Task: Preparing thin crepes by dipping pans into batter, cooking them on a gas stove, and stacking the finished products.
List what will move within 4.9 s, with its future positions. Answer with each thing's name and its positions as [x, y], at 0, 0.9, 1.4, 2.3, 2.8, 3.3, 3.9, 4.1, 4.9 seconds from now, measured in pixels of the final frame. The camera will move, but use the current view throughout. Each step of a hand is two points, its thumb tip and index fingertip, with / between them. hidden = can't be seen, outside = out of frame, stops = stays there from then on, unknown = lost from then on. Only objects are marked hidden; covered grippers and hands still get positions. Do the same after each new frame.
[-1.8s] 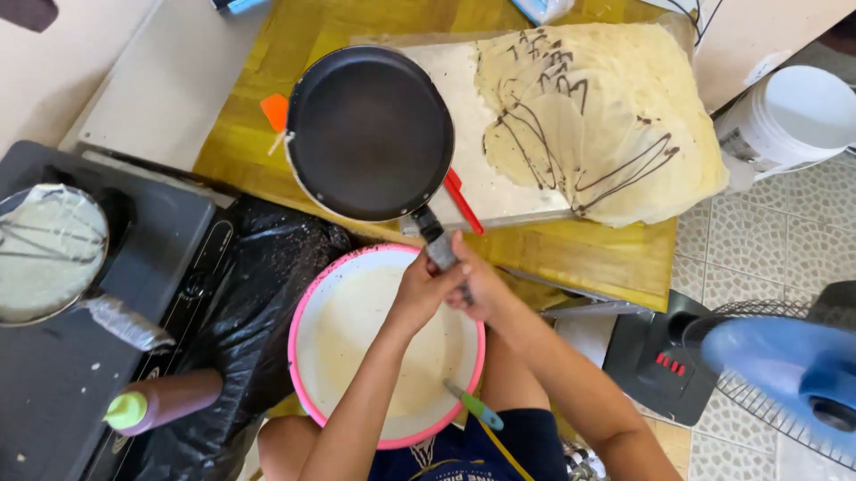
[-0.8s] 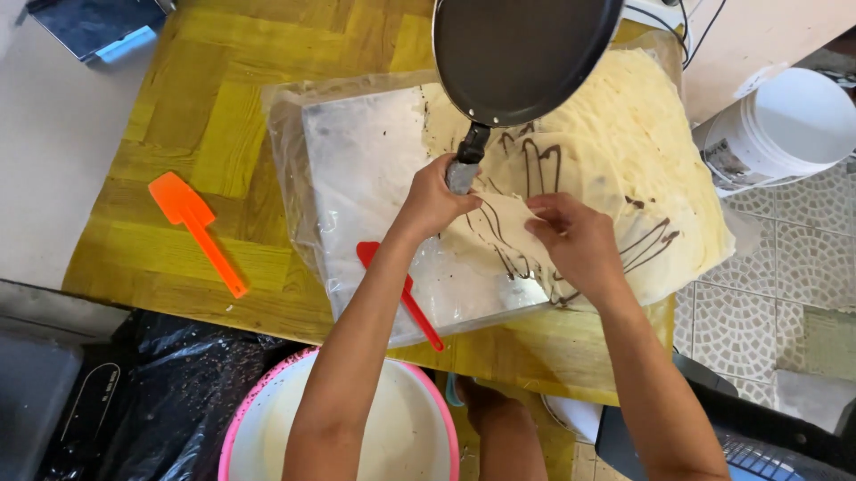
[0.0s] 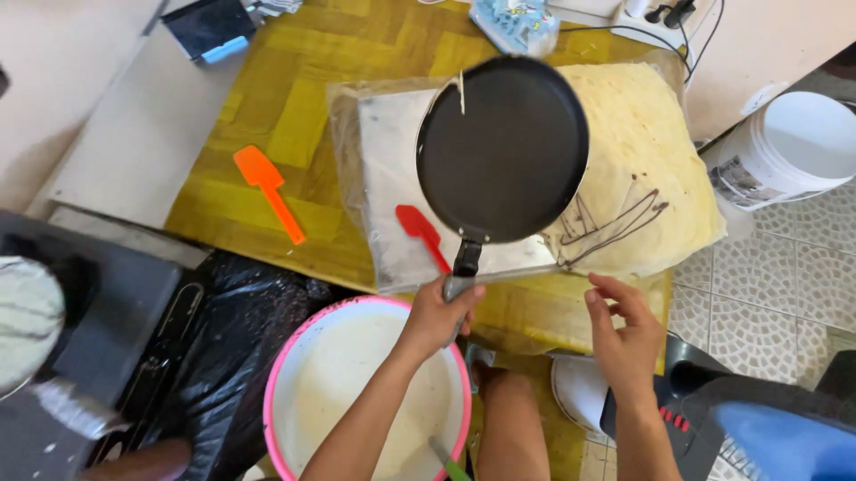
black crepe pan with wrapped handle: [503, 150] [554, 441] [304, 410] [241, 479] [363, 430] [304, 446] outside outside [297, 404]
chocolate squeeze bottle with green cap: [140, 464] [140, 464] [140, 464] [376, 442] [476, 409] [403, 402] [164, 431] [162, 428] [155, 415]
ladle with green handle: [449, 462] [449, 462] [449, 462] [449, 462] [449, 462] [449, 462] hidden hidden [419, 410]
left hand: [481, 289]/[469, 302] outside outside outside outside outside outside outside outside
right hand: [587, 292]/[592, 278] outside [497, 437]/[505, 404] outside/[326, 438] [427, 449]/[445, 388] [342, 469]/[357, 398] outside/[107, 457] [288, 449]/[274, 414] [496, 395]/[495, 375]

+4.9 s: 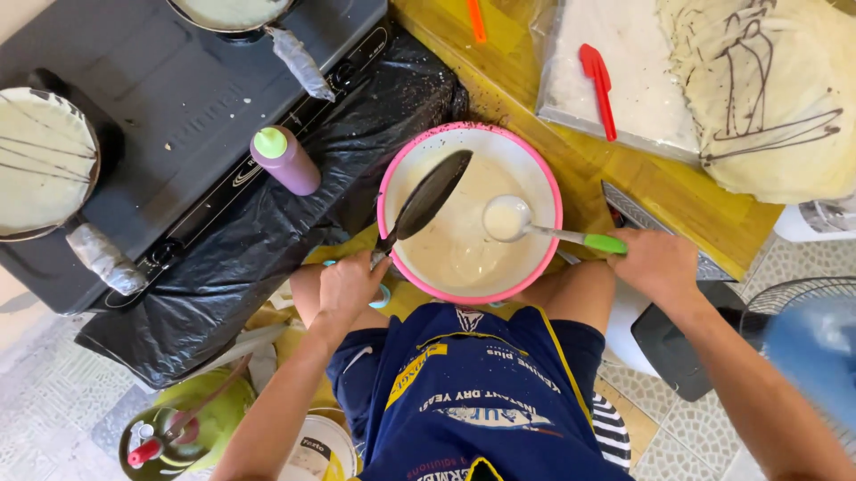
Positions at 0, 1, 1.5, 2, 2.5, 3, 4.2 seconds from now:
black crepe pan with wrapped handle: [431, 196] [402, 156] [490, 195] [511, 187] [455, 190] [461, 206] [65, 144]
black crepe pan with wrapped handle: [37, 163] [37, 163] [37, 163] [37, 163] [37, 163] [37, 163] [150, 24]
ladle with green handle: [551, 232] [489, 164] [538, 177] [582, 180] [574, 217] [503, 279] [534, 293]
left hand: [390, 262]/[364, 270] [418, 259]/[425, 270] [457, 233]/[449, 257] [464, 271]/[459, 284] [421, 268]/[403, 268] [391, 274]/[388, 276] [134, 223]/[158, 231]
right hand: [613, 255]/[613, 244] [565, 208]/[549, 183] [593, 236]/[598, 206] [622, 244]/[631, 210] [612, 268]/[617, 251] [500, 294]/[546, 301] [298, 146]/[289, 169]

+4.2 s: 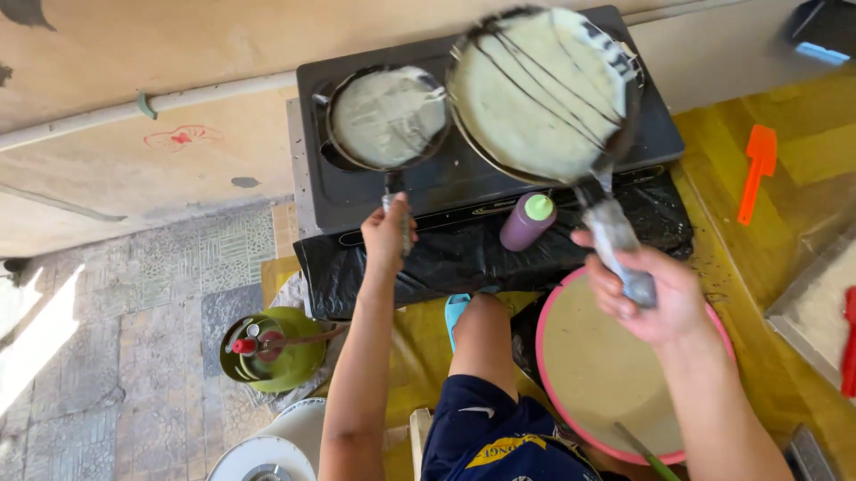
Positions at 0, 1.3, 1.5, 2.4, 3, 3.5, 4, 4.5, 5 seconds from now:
black crepe pan with wrapped handle: [388, 118] [357, 121] stops
black crepe pan with wrapped handle: [544, 96] outside outside [517, 277] [669, 386] [450, 203] [514, 242] [608, 316] [619, 298]
chocolate squeeze bottle with green cap: [528, 222] [528, 222] [528, 222] [619, 325] outside [596, 261] [566, 239] [539, 220] [539, 220]
ladle with green handle: [649, 454] [649, 454] [649, 454] [649, 454] [649, 454] [649, 454] [683, 447] [724, 437] [741, 400]
right hand: [623, 249]/[599, 258] outside outside [594, 315]/[626, 285] [726, 462]/[769, 455] [580, 271]/[621, 242] [581, 364]/[594, 343] [758, 478]/[753, 476] outside/[792, 452]

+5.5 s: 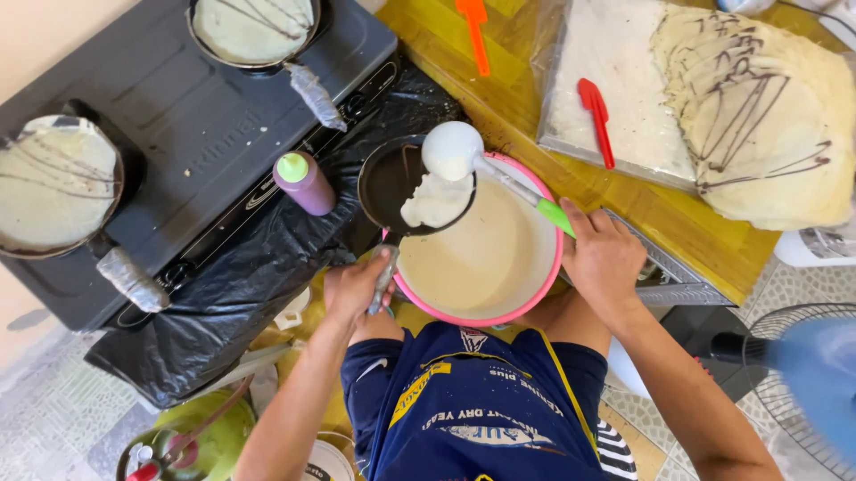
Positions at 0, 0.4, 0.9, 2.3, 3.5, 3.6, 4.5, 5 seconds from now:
black crepe pan with wrapped handle: [254, 25] [254, 25] [254, 25] [254, 25] [254, 25] [256, 26] [677, 145] [763, 147]
black crepe pan with wrapped handle: [416, 184] [437, 158] [505, 222] [483, 217] [444, 213] [443, 195] [244, 18] [260, 30]
ladle with green handle: [508, 180] [518, 205] [551, 216] [581, 217] [547, 308] stops
left hand: [387, 251]/[394, 273] [436, 254]/[444, 264] [469, 264]/[459, 279] [440, 293]/[428, 298] [425, 293]/[427, 303] [420, 278]/[425, 289] [282, 81]/[301, 87] [324, 177]/[388, 182]
right hand: [571, 227]/[562, 201] [591, 253]/[576, 227] [594, 268]/[594, 241] [609, 273]/[618, 255] [364, 114]/[365, 112] [309, 77]/[302, 99] [690, 260]/[669, 239] [751, 252]/[786, 222]

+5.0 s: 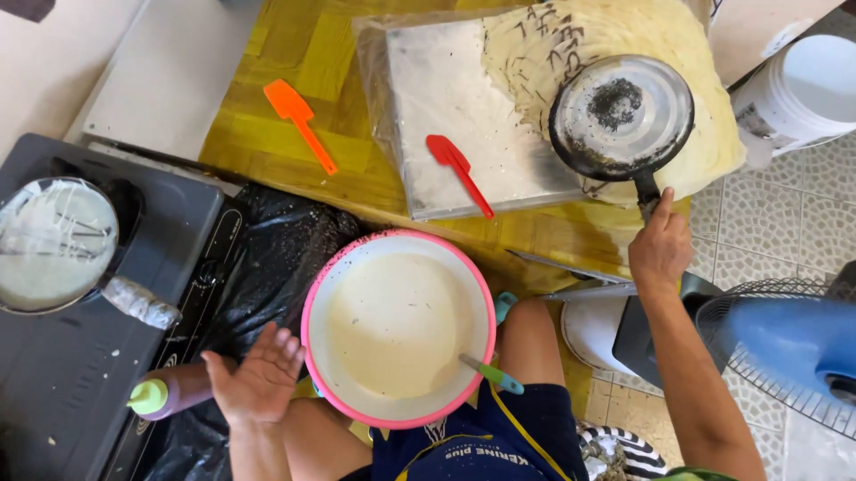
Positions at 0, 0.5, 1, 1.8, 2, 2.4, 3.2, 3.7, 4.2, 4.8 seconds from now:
black crepe pan with wrapped handle: [622, 118] [575, 77] [202, 291] [339, 344] [419, 329] [406, 312] [248, 383] [382, 304] [369, 280] [341, 288]
chocolate squeeze bottle with green cap: [181, 387] [181, 387] [270, 377] [417, 359] [473, 332] [510, 370] [211, 340] stops
ladle with green handle: [491, 373] [491, 373] [491, 373] [491, 373] [491, 373] [491, 373] [488, 338] [486, 315] [435, 326] [355, 323]
left hand: [201, 358]/[272, 325] [339, 352]/[357, 342] [343, 410]/[325, 393] [340, 466]/outside [402, 440]/[404, 453] [388, 432]/[393, 443] outside [359, 409]/[345, 425] [346, 381]/[351, 398] [336, 394]/[357, 419]
right hand: [657, 226]/[672, 190] [684, 144]/[666, 104] [335, 371]/[334, 411] [395, 391]/[390, 330] [456, 356]/[456, 298] [466, 387]/[489, 321] [373, 360]/[364, 340] [532, 302]/[526, 297] [523, 315]/[505, 295] [470, 308]/[445, 292]

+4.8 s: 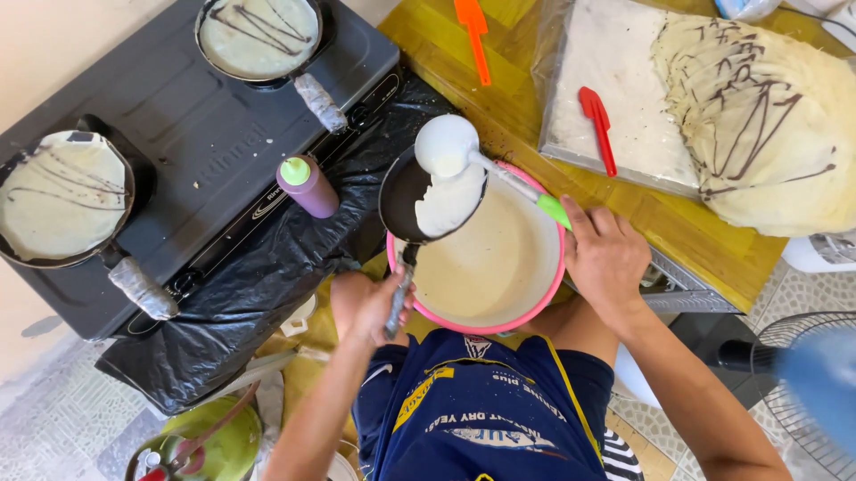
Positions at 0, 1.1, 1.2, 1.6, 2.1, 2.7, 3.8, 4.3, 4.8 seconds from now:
black crepe pan with wrapped handle: [63, 198] [63, 198] [63, 198] [63, 198] [63, 198] [63, 198] [330, 107] [792, 159] [813, 149]
black crepe pan with wrapped handle: [432, 191] [517, 209] [525, 208] [515, 211] [482, 221] [436, 219] [38, 200] hidden hidden
ladle with green handle: [502, 175] [571, 202] [567, 208] [572, 203] [529, 289] [512, 308] [542, 328] stops
left hand: [405, 265]/[412, 295] [455, 290]/[449, 303] [463, 292]/[458, 305] [455, 290]/[452, 304] [405, 285]/[390, 276] [406, 292]/[400, 295] [122, 267]/[151, 274] unknown
right hand: [575, 225]/[564, 200] [616, 270]/[622, 240] [608, 269]/[612, 239] [616, 269]/[623, 238] [563, 316]/[558, 296] [505, 321]/[522, 300] [431, 195]/[441, 229] [707, 275]/[738, 263] [755, 269]/[811, 241]

